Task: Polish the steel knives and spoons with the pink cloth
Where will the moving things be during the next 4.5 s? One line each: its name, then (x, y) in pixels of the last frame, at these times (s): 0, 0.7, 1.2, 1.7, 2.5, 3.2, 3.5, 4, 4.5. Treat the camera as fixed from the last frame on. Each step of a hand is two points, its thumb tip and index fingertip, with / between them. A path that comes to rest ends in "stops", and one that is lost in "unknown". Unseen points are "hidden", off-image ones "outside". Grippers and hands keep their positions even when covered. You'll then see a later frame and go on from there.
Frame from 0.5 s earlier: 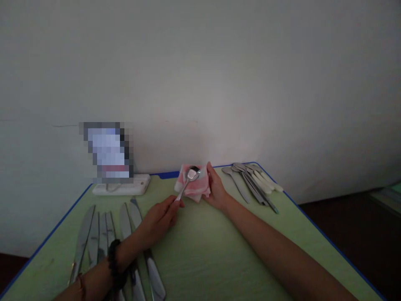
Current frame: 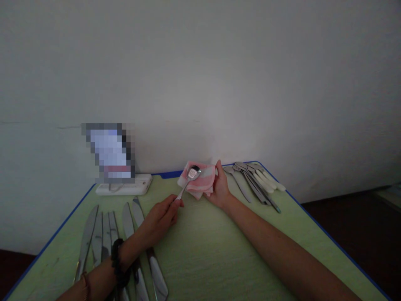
right hand: (216, 159)/(194, 165) (204, 162)/(191, 168) (200, 167)/(192, 163) (201, 167)/(192, 169) (201, 165)/(193, 169) (202, 165)/(192, 169) (204, 164)/(190, 167) (204, 164)/(189, 167) (218, 161)/(197, 162)

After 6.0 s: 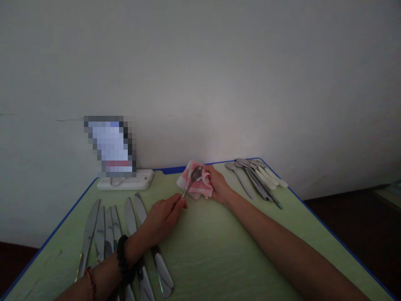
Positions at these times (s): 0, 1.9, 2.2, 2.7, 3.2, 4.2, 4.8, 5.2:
pink and white cloth: (196, 181) hidden (188, 181) (194, 177) (198, 175) stops
left hand: (184, 199)/(185, 209) (183, 200)/(184, 210) (184, 198)/(184, 206) (186, 200)/(186, 208) (184, 200)/(187, 208) (188, 206)/(180, 221) (187, 205)/(180, 219) (188, 208)/(178, 222)

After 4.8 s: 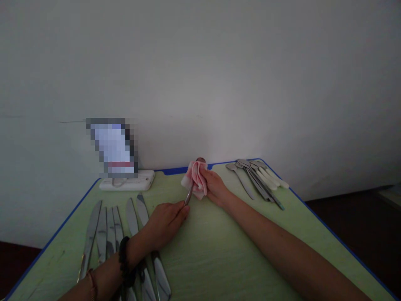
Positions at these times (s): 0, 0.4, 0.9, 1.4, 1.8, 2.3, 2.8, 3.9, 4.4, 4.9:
pink and white cloth: (195, 179) (199, 179) (195, 184) (195, 182) (197, 181) (194, 183) (194, 183) (193, 184) stops
left hand: (188, 206)/(182, 220) (190, 209)/(180, 223) (188, 206)/(180, 221) (188, 203)/(182, 216) (186, 200)/(182, 215) (187, 200)/(184, 213) (184, 196)/(187, 210) (183, 194)/(185, 204) stops
right hand: (199, 165)/(194, 174) (200, 164)/(194, 172) (196, 169)/(191, 178) (197, 167)/(192, 175) (199, 166)/(194, 174) (195, 168)/(189, 178) (197, 167)/(189, 176) (192, 173)/(188, 179) (188, 182)/(187, 180) (186, 183)/(186, 181)

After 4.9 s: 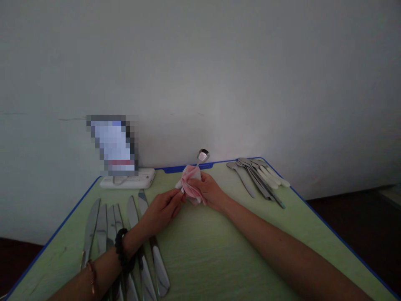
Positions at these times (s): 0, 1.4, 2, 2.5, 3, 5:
steel spoon: (192, 176) (188, 181) (192, 188) (190, 194) (191, 199) (191, 207)
pink and white cloth: (191, 184) (190, 187) (197, 178) (194, 179) (191, 179) (190, 184)
bunch of steel knives: (123, 242) (123, 242) (123, 242) (123, 242) (123, 242) (117, 267)
left hand: (183, 192)/(184, 203) (192, 204)/(182, 216) (189, 212)/(176, 222) (192, 222)/(179, 230) (185, 240)/(177, 230) (142, 232)/(150, 208)
right hand: (187, 181)/(186, 179) (187, 177)/(185, 185) (199, 164)/(193, 168) unknown

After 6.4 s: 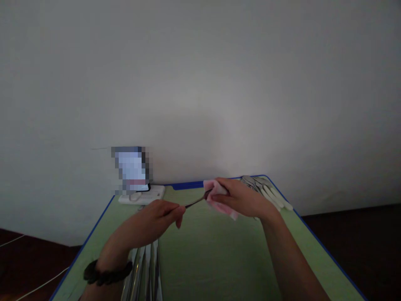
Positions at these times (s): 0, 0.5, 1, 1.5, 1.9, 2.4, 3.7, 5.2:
steel spoon: (199, 200) (191, 207) (194, 188) (180, 230) (185, 223) (197, 188) (206, 199) (198, 217)
pink and white cloth: (218, 198) (210, 209) (213, 175) (203, 243) (207, 232) (218, 177) (204, 197) (215, 222)
left hand: (186, 208)/(179, 229) (179, 207)/(173, 224) (180, 192)/(182, 208) (176, 217)/(161, 233) (180, 216)/(167, 233) (180, 197)/(184, 205) (177, 198)/(171, 212) (169, 225)/(173, 194)
right hand: (213, 196)/(208, 194) (202, 206)/(194, 207) (215, 164)/(205, 165) (194, 245)/(194, 241) (197, 235)/(191, 233) (222, 163)/(209, 166) (194, 190)/(189, 188) (204, 222)/(199, 221)

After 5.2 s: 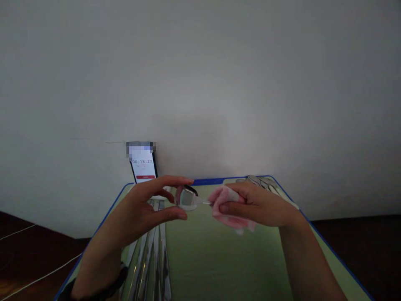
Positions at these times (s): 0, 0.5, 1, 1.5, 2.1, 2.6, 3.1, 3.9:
steel spoon: (213, 204) (212, 210) (213, 215) (210, 211) (213, 210) (215, 207) (219, 203) (219, 212)
pink and white cloth: (229, 209) (224, 213) (220, 217) (229, 212) (230, 210) (230, 210) (233, 206) (232, 216)
left hand: (186, 210)/(188, 183) (198, 202)/(196, 198) (200, 201)/(189, 223) (188, 199)/(188, 215) (193, 196)/(191, 216) (195, 190)/(198, 191) (198, 208)/(198, 188) (210, 206)/(197, 218)
right hand: (219, 208)/(213, 209) (211, 214)/(205, 215) (208, 219)/(206, 222) (218, 211)/(208, 211) (218, 207)/(213, 209) (217, 208)/(211, 210) (222, 204)/(214, 206) (217, 216)/(215, 220)

